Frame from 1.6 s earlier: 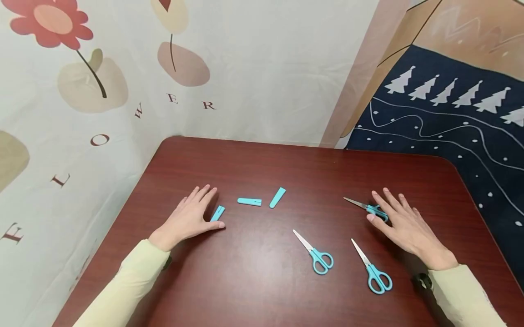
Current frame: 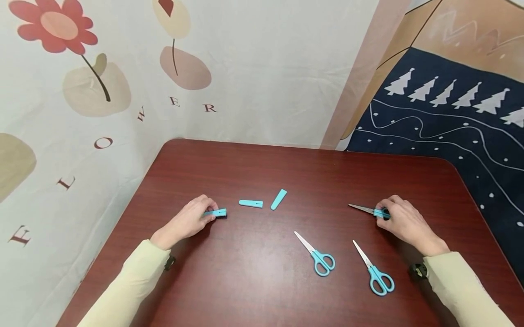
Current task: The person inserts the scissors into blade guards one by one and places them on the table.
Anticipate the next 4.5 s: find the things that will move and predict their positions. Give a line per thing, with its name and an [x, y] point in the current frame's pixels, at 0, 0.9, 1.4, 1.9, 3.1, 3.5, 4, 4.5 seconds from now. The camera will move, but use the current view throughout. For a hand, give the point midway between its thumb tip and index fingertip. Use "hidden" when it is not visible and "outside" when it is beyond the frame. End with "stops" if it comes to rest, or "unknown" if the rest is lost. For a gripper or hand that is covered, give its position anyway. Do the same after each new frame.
blue-handled scissors: [374, 212] [364, 207] [349, 210] [339, 211] [313, 211] [311, 211] stops
blue blade guard: [215, 213] [233, 203] [241, 203] [249, 204] [268, 208] [270, 207] stops
left hand: [207, 215] [226, 206] [235, 205] [243, 206] [261, 210] [263, 210] stops
right hand: [372, 215] [361, 212] [345, 214] [336, 214] [310, 215] [308, 215] stops

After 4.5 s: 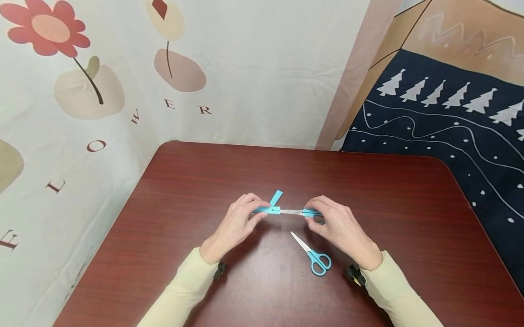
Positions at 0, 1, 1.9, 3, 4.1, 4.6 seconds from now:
blue blade guard: [268, 210] [273, 211] [275, 212] [278, 211] stops
left hand: [261, 212] [266, 214] [268, 215] [272, 214] [275, 216] [277, 217]

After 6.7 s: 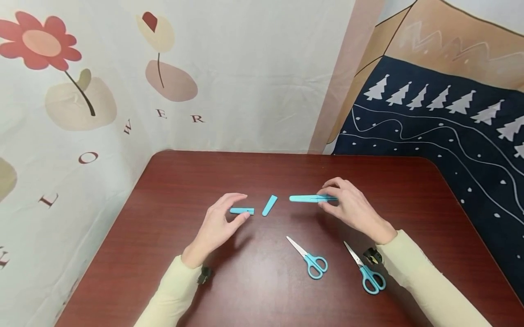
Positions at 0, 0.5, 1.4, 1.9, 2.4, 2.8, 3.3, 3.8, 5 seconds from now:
left hand: [240, 207] [229, 206] [219, 206] [223, 210] [236, 210] [241, 213] stops
right hand: [312, 202] [310, 195] [309, 192] [316, 186] [340, 189] [350, 199] [357, 215] [355, 233] [353, 268]

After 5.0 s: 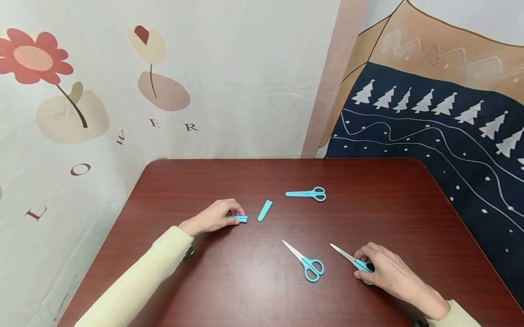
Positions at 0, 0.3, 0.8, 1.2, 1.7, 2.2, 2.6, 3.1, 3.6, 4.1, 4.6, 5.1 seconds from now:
blue-handled scissors: [357, 263] [353, 260] [346, 252] [337, 239] [324, 229] [310, 222] [302, 220] [295, 218] [293, 219] [293, 221] [290, 221] [288, 221]
blue blade guard: [237, 218] [236, 218] [233, 218] [233, 216] [234, 216] [237, 217] [242, 218] [246, 218] [251, 220] [254, 221] [257, 221] [259, 221]
left hand: [234, 220] [233, 221] [231, 220] [230, 218] [232, 218] [236, 220] [240, 221] [245, 221] [250, 222] [254, 224] [256, 224] [258, 225]
right hand: [349, 269] [346, 264] [339, 255] [330, 243] [317, 232] [302, 227] [296, 224] [287, 222] [287, 222] [286, 224] [284, 224] [281, 224]

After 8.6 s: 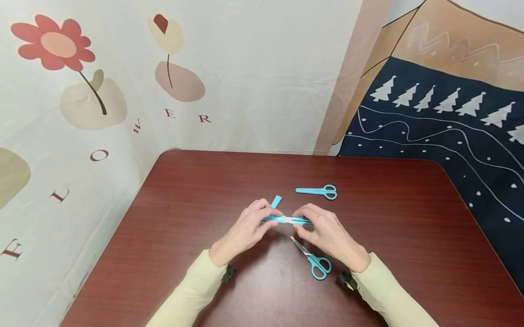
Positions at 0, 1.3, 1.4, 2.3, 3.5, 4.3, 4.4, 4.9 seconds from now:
blue-handled scissors: [294, 221] [293, 223] [292, 222] [293, 222] [309, 219] [319, 211] stops
blue blade guard: [274, 219] [276, 222] [275, 221] [276, 222] [294, 218] [307, 212] stops
left hand: [273, 222] [272, 224] [272, 224] [274, 225] [260, 215] [248, 212] stops
right hand: [288, 225] [286, 227] [285, 227] [286, 226] [303, 222] [314, 214] stops

